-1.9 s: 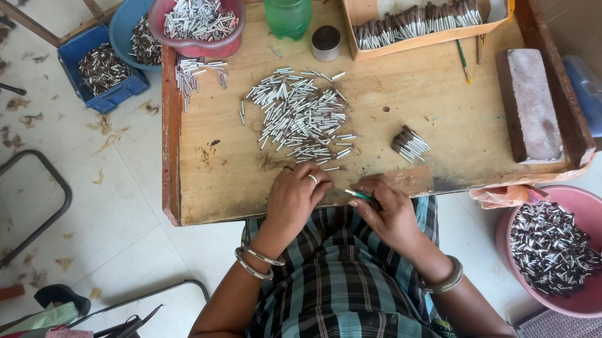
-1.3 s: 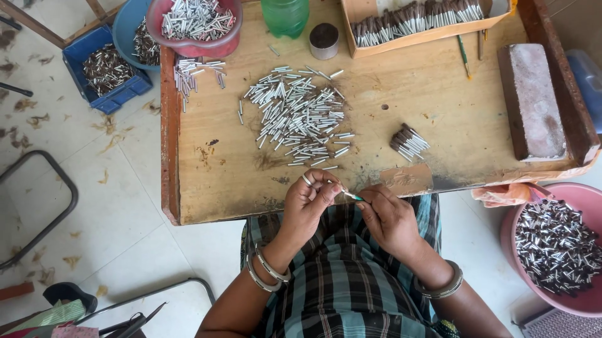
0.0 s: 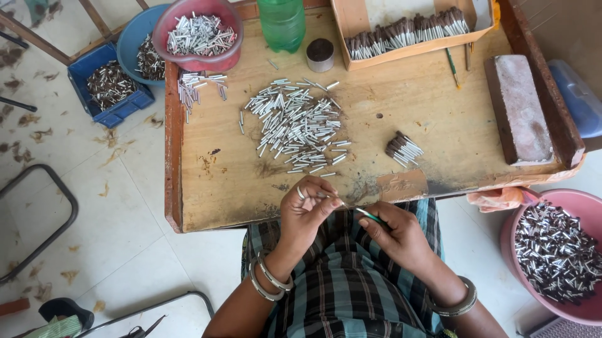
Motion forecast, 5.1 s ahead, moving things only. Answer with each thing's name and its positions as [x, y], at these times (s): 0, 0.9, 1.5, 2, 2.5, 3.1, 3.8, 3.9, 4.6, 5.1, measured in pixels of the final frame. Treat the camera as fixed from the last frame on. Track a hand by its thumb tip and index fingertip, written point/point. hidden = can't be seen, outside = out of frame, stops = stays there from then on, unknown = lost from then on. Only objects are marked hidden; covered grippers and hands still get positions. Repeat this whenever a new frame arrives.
green-handled tool with metal tip: [370, 216] [368, 240] [400, 162] [363, 204] [355, 205] [381, 232] [374, 178] [363, 186] [357, 201] [354, 203]
silver ferrule with brown bristles: [332, 199] [349, 220] hidden hidden hidden hidden hidden hidden hidden hidden
silver ferrule with brown bristles: hidden hidden hidden hidden [335, 196] [360, 215] hidden hidden hidden hidden
left hand: [337, 201]/[328, 198] [341, 212]/[344, 209] [320, 174]/[314, 170] [339, 200]/[335, 193] [337, 198]/[337, 194] [350, 207]/[353, 208] [302, 176]/[296, 171] [300, 175]/[293, 170] [332, 191]/[326, 186] [337, 195]/[336, 189]
right hand: [364, 224]/[363, 218] [358, 239]/[363, 230] [396, 168]/[405, 163] [353, 210]/[357, 199] [358, 212]/[362, 205] [361, 232]/[365, 225] [375, 182]/[375, 170] [364, 190]/[362, 178] [355, 211]/[360, 199] [359, 211]/[361, 204]

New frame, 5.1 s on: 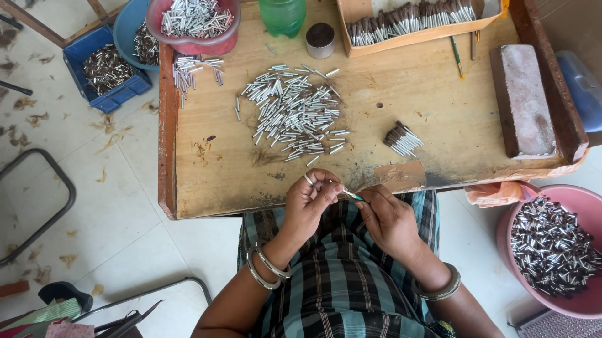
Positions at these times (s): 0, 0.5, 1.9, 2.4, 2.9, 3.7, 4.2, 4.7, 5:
green-handled tool with metal tip: [355, 196] [379, 218] [359, 194] [369, 204] [385, 208] [416, 149] [360, 199] [358, 195] [363, 200]
silver ferrule with brown bristles: [336, 186] [360, 210] hidden hidden hidden hidden hidden hidden hidden
silver ferrule with brown bristles: hidden hidden [339, 182] [341, 190] [359, 202] hidden hidden hidden hidden
left hand: [337, 188]/[336, 182] [356, 209]/[357, 211] [338, 184]/[338, 180] [346, 196]/[338, 192] [357, 206]/[362, 200] [295, 165]/[289, 160] [342, 190]/[340, 185] [340, 187]/[341, 184] [349, 196]/[345, 192]
right hand: [359, 204]/[362, 197] [360, 225]/[363, 217] [362, 201]/[364, 192] [365, 212]/[367, 204] [365, 214]/[364, 210] [408, 153]/[419, 150] [351, 200]/[353, 188] [361, 203]/[363, 194] [363, 207]/[367, 201]

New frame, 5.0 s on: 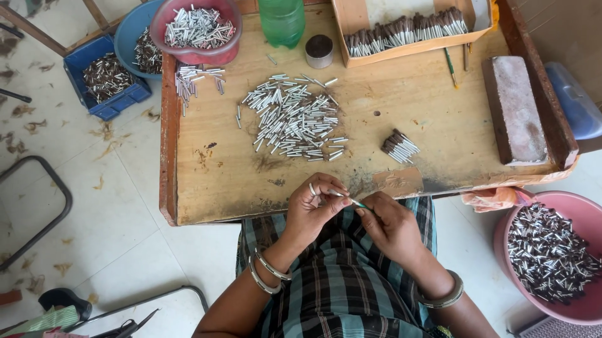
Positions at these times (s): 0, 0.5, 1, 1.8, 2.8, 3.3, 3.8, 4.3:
green-handled tool with metal tip: [360, 205] [386, 215] [369, 219] [368, 197] [361, 203] [370, 207] [381, 169] [356, 198]
silver ferrule with brown bristles: [338, 194] [357, 212] [353, 213] hidden hidden hidden hidden hidden
silver ferrule with brown bristles: hidden hidden hidden [340, 183] [337, 193] [355, 201] hidden hidden
left hand: [346, 201]/[342, 197] [350, 212]/[354, 208] [344, 206]/[347, 203] [348, 189]/[345, 184] [346, 201]/[346, 195] [353, 205]/[359, 200] [306, 164]/[305, 159] [332, 189]/[325, 184]
right hand: [360, 211]/[364, 205] [365, 219]/[366, 220] [356, 228]/[359, 220] [357, 193]/[354, 182] [361, 210]/[363, 204] [353, 218]/[355, 209] [375, 172]/[382, 168] [355, 206]/[359, 195]

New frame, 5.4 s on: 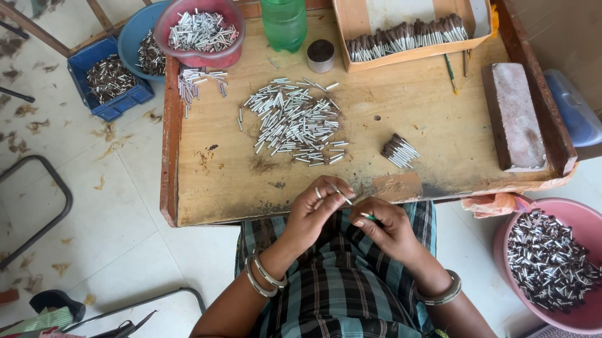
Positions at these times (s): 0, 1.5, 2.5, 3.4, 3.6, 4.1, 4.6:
green-handled tool with metal tip: [369, 217] [357, 198] [376, 224] [359, 203] [360, 196] [356, 198] [377, 207]
silver ferrule with brown bristles: hidden [332, 188] [360, 215] hidden hidden hidden hidden
silver ferrule with brown bristles: hidden hidden hidden [341, 190] [340, 189] [338, 188] [350, 201]
left hand: [337, 195]/[345, 195] [330, 189]/[326, 186] [355, 211]/[358, 212] [346, 194]/[344, 188] [339, 189]/[334, 184] [340, 191]/[339, 187] [353, 205]/[350, 202]
right hand: [355, 227]/[356, 220] [354, 205]/[357, 193] [358, 227]/[363, 223] [352, 203]/[352, 192] [355, 205]/[359, 193] [357, 204]/[361, 197] [359, 218]/[361, 209]

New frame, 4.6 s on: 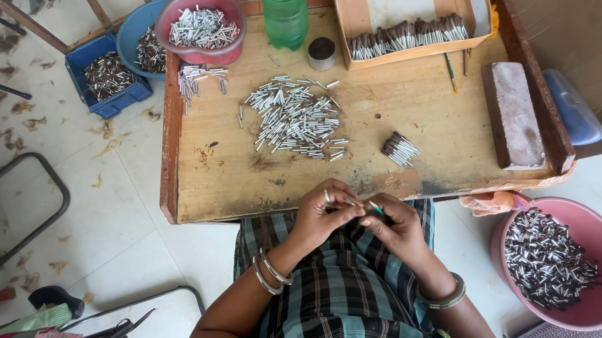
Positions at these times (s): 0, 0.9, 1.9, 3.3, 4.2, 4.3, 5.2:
green-handled tool with metal tip: [378, 209] [393, 168] [359, 199] [383, 218] [385, 209] [391, 184] [355, 221]
silver ferrule with brown bristles: hidden hidden [342, 189] [360, 208] [368, 200] [381, 172] [398, 160]
left hand: [355, 207]/[352, 203] [317, 156]/[314, 153] [344, 194]/[344, 189] [354, 209]/[356, 202] [353, 206]/[360, 198] [355, 202]/[348, 166] [329, 182]/[332, 177]
right hand: [360, 220]/[363, 211] [388, 170]/[391, 158] [363, 207]/[365, 201] [362, 220]/[365, 219] [368, 209]/[371, 209] [385, 188]/[393, 186] [366, 228]/[357, 218]

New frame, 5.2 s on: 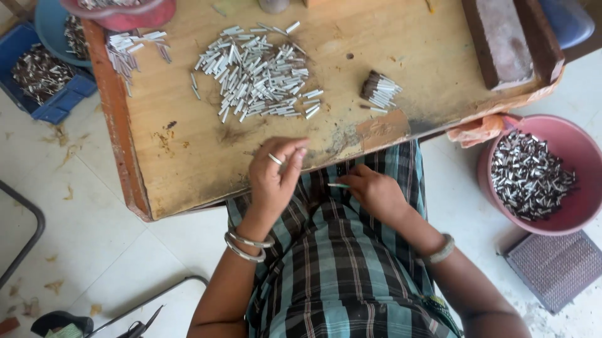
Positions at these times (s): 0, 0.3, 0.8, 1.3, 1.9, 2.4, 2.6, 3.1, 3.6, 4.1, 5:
green-handled tool with metal tip: [340, 185] [356, 184] [337, 165] [336, 164] [369, 168] [368, 184] [361, 176] [366, 103] [341, 145] [345, 159] [370, 178]
silver ferrule with brown bristles: hidden [327, 176] [309, 159] [314, 159] [339, 168] [345, 180] [344, 169] hidden hidden hidden hidden
silver ferrule with brown bristles: hidden hidden hidden hidden hidden hidden hidden hidden [314, 134] [311, 149] [341, 167]
left hand: [303, 150]/[305, 144] [331, 184]/[330, 171] [307, 160]/[306, 157] [316, 163]/[315, 159] [340, 171]/[336, 163] [341, 178]/[342, 175] [336, 165]/[337, 164] [302, 120]/[296, 118] [324, 137]/[320, 132] [321, 152]/[316, 147] [345, 176]/[346, 174]
right hand: [352, 190]/[341, 181] [337, 182]/[341, 176] [340, 174]/[341, 166] [343, 172]/[343, 163] [349, 181]/[350, 176] [351, 188]/[357, 183] [350, 189]/[349, 177] [357, 111]/[374, 82] [336, 146]/[335, 128] [346, 166]/[346, 153] [350, 189]/[352, 179]

